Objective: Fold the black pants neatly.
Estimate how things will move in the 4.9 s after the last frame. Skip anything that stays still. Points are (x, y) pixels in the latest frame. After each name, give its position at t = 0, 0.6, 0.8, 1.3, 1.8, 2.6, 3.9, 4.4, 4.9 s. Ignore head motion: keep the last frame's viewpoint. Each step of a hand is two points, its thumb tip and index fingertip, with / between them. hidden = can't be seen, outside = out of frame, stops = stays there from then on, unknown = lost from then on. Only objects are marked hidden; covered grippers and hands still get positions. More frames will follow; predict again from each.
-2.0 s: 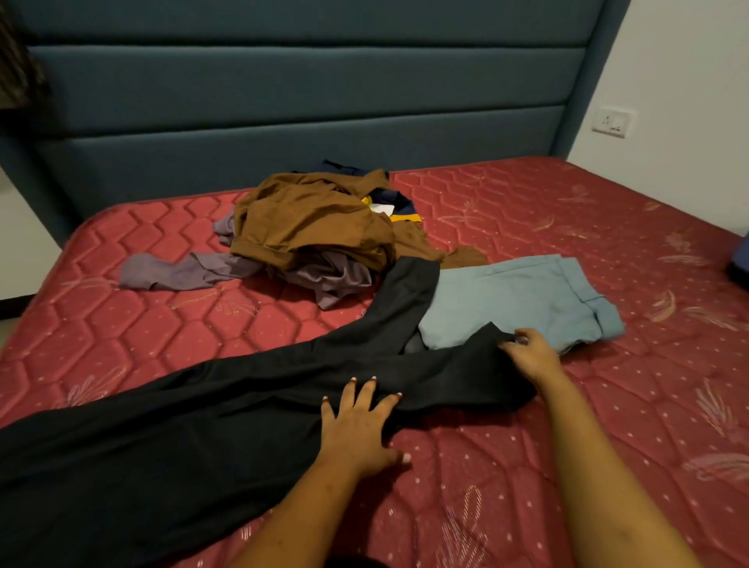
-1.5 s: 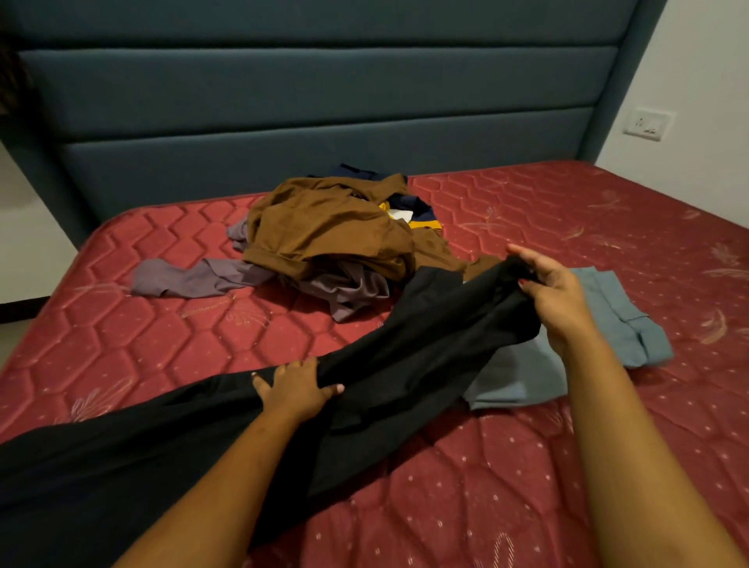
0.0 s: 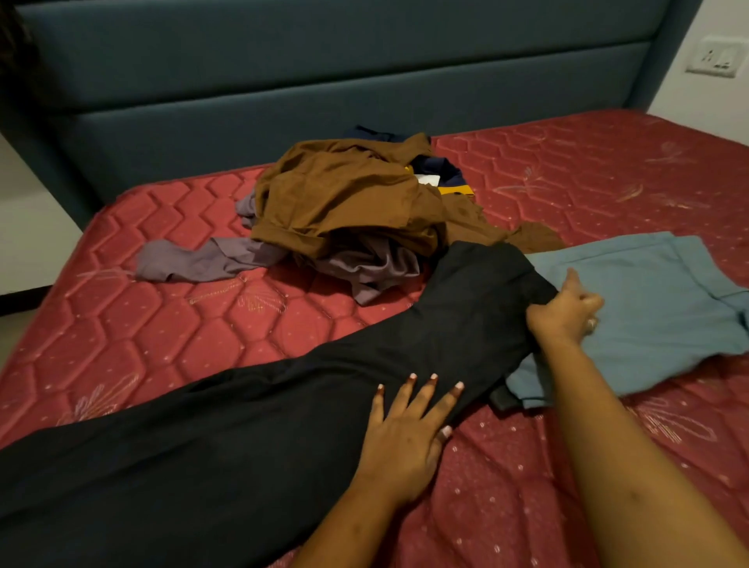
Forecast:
black pants: (263, 433) (174, 492) (162, 511) (72, 552) (42, 561) (102, 526) (233, 437) (274, 425) (278, 436)
left hand: (450, 434)/(458, 384) (231, 440)/(195, 404) outside outside outside (170, 553)/(156, 489) (436, 320)/(421, 293) (470, 377)/(457, 324) (497, 429)/(519, 387)
right hand: (539, 303)/(576, 274) (457, 268)/(459, 249) (226, 286)/(256, 184) outside outside (257, 448)/(267, 403) unknown

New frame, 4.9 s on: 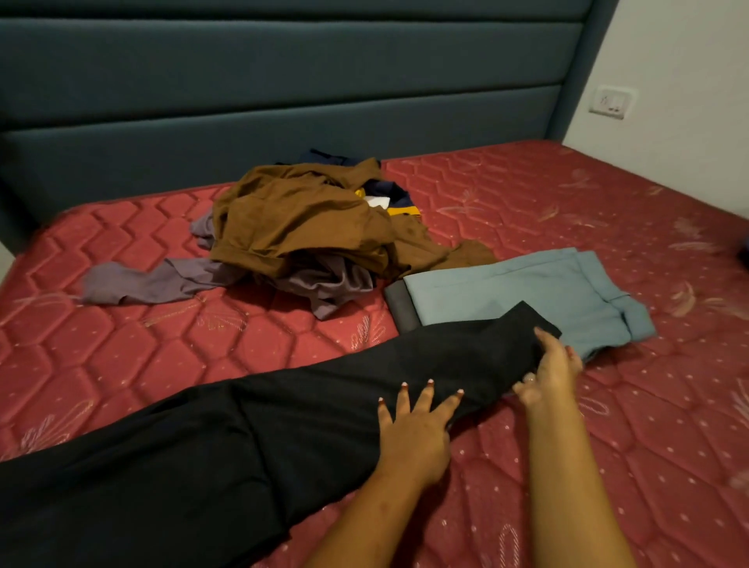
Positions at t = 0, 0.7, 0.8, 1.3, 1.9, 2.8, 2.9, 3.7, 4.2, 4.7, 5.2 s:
black pants: (246, 445) (263, 448) (251, 454) outside outside outside outside outside (83, 546) (84, 552) (105, 539)
left hand: (441, 421)/(458, 383) (477, 442)/(482, 390) (472, 440)/(472, 385) (110, 520)/(78, 473) outside outside outside (200, 462)/(193, 444) (252, 461)/(226, 404) (265, 479)/(223, 419) (325, 444)/(300, 400)
right hand: (522, 339)/(557, 339) (512, 344)/(542, 330) (514, 345)/(536, 341) (285, 266)/(274, 296) outside outside outside (334, 427)/(354, 390) unknown

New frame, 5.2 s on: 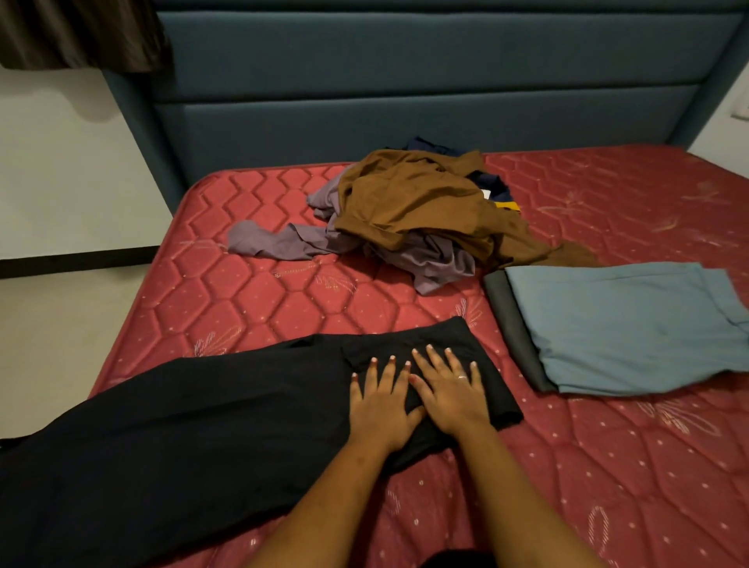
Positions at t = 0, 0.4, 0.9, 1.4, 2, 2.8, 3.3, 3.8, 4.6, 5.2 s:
black pants: (263, 427) (263, 427) (223, 444) (141, 482) (134, 476) (236, 437) (221, 445) (216, 446) (205, 454) (91, 487)
left hand: (430, 399)/(405, 360) (428, 412)/(385, 351) (337, 425)/(316, 384) (74, 437)/(113, 418) (242, 419)/(254, 412) (378, 401)/(376, 373) (296, 410)/(274, 365) (339, 407)/(330, 368) (284, 460)/(282, 424) outside
right hand: (413, 378)/(414, 352) (443, 353)/(459, 328) (483, 346)/(464, 324) (120, 399)/(123, 365) (387, 305)/(356, 263) (416, 379)/(428, 349) (339, 396)/(344, 360) (376, 372)/(380, 342) (447, 397)/(434, 361) outside

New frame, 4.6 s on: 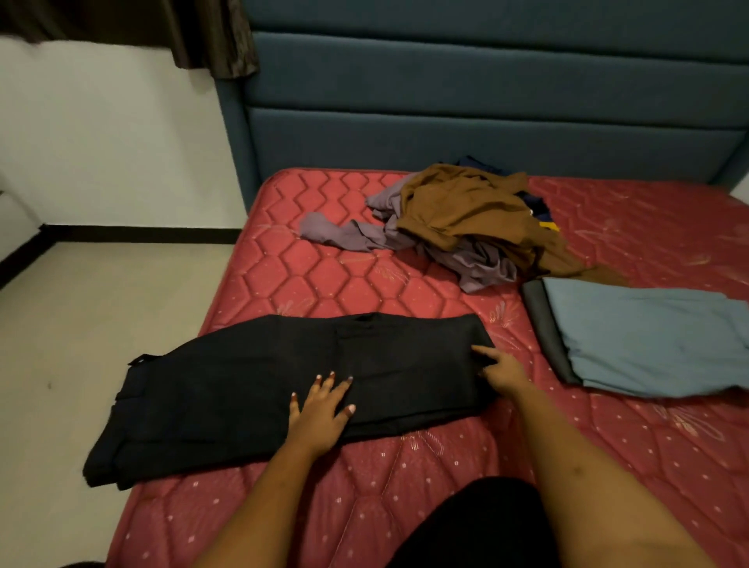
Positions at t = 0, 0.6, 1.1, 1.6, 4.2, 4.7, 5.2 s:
black pants: (293, 386) (230, 386) (223, 394) (213, 398) hidden (674, 332) (658, 318)
left hand: (351, 401)/(348, 376) (117, 353)/(158, 345) (128, 399)/(139, 369) (231, 387)/(225, 358) unknown
right hand: (485, 374)/(474, 345) (177, 357)/(165, 330) (182, 395)/(188, 361) (252, 376)/(260, 346) unknown

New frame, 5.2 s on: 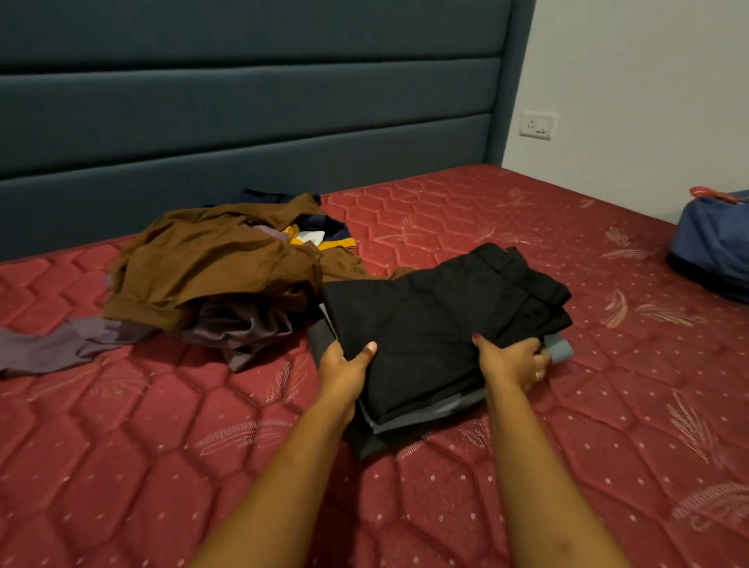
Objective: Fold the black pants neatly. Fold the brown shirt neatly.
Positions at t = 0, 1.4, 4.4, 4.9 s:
black pants: (439, 328) (422, 340) stops
left hand: (371, 349)/(364, 339) (187, 446)/(139, 415) unknown
right hand: (476, 333)/(527, 345) (242, 304)/(231, 253) unknown

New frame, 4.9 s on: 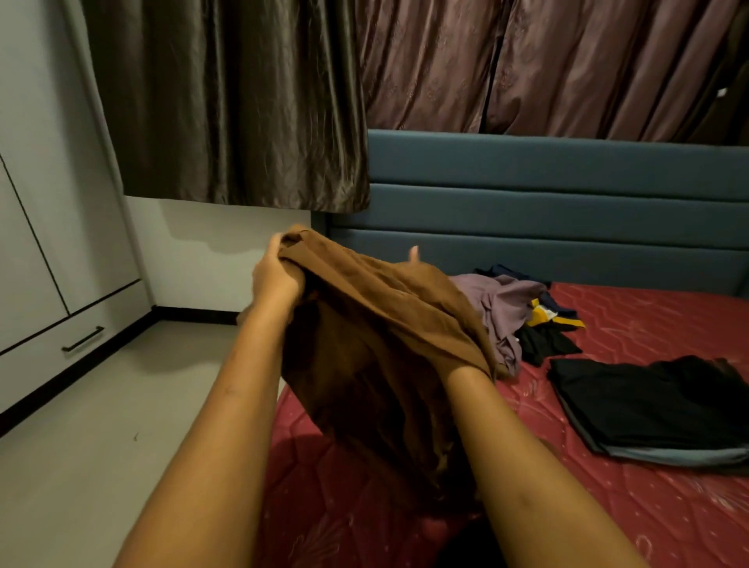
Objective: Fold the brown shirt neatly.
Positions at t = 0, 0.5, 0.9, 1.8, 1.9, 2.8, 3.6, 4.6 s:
brown shirt: hidden (332, 321) (377, 428) (381, 387) (382, 386) (385, 367) (404, 393) (407, 408)

